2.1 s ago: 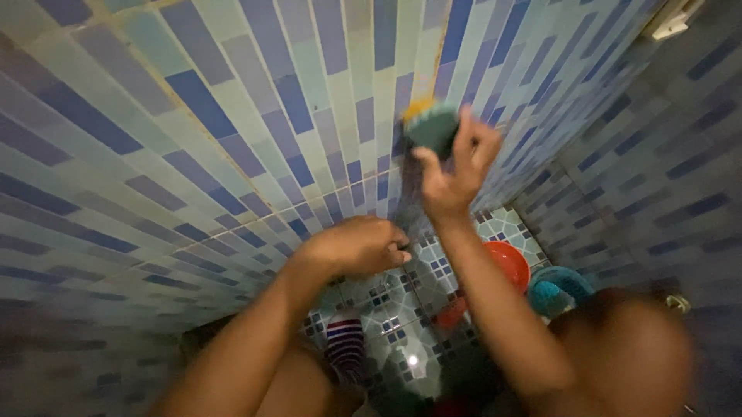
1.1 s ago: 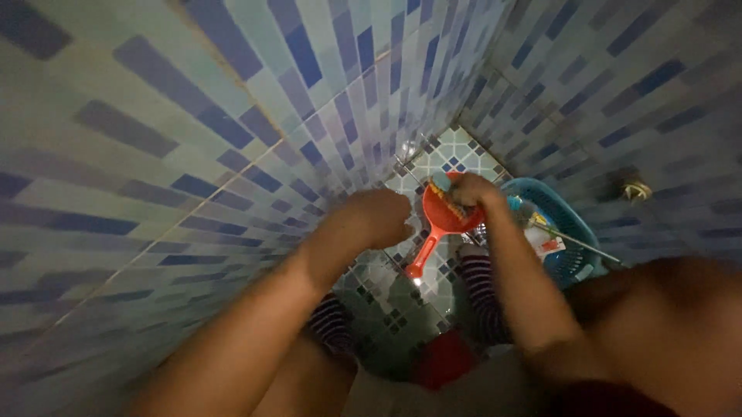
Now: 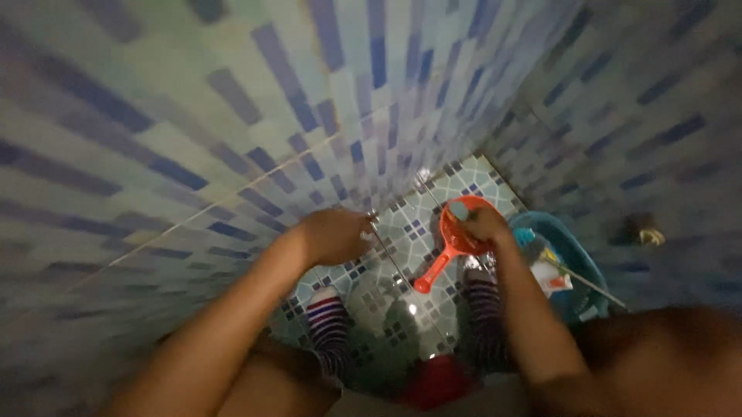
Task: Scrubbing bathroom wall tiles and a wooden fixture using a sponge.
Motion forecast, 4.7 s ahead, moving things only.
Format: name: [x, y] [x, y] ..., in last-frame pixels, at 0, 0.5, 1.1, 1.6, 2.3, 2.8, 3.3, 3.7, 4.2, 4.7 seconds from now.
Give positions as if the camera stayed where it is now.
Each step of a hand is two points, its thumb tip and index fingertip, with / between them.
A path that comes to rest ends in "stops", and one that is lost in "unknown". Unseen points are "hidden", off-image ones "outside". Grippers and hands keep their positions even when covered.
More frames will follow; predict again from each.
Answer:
teal scrub brush with yellow bristles: [461, 220] [353, 46] [341, 179] [328, 125] [413, 36] [391, 92] [355, 169] outside [355, 171] [329, 95]
left hand: [368, 243]/[368, 239] [300, 247]/[309, 217] [330, 248]/[322, 252] [315, 257]/[312, 264] [332, 237]/[319, 248] [338, 243]/[333, 245] [312, 243]/[324, 239] [303, 247]/[296, 263] [316, 248]/[310, 249] [305, 253]/[306, 251]
right hand: [451, 223]/[464, 216] [346, 100]/outside [338, 187]/[336, 182] [343, 131]/[336, 123] [420, 62]/[443, 23] [403, 103]/[401, 84] [375, 163]/[351, 168] [384, 45]/outside [378, 167]/[347, 167] [339, 115]/[337, 76]

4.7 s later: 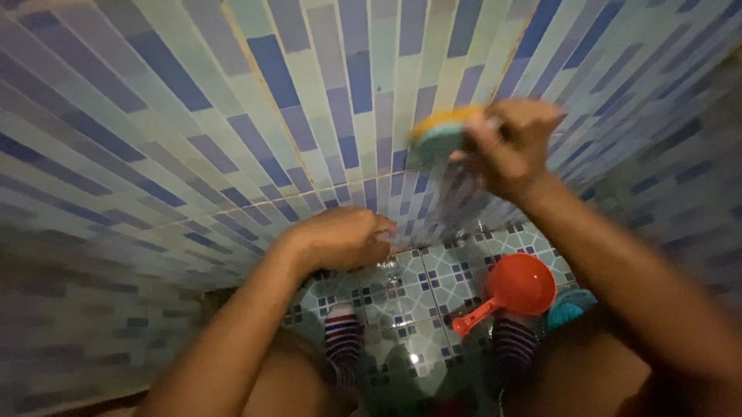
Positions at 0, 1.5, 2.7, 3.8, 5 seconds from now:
teal scrub brush with yellow bristles: [450, 136] [511, 87] [435, 202] [516, 36] [381, 196]
left hand: [387, 253]/[382, 253] [370, 267]/[366, 270] [384, 260]/[371, 263] [361, 264]/[358, 272] [366, 256]/[365, 259]
right hand: [451, 153]/[463, 124] [488, 123]/[526, 69] [452, 204]/[429, 201] [485, 78]/[553, 14] [390, 189]/[382, 189]

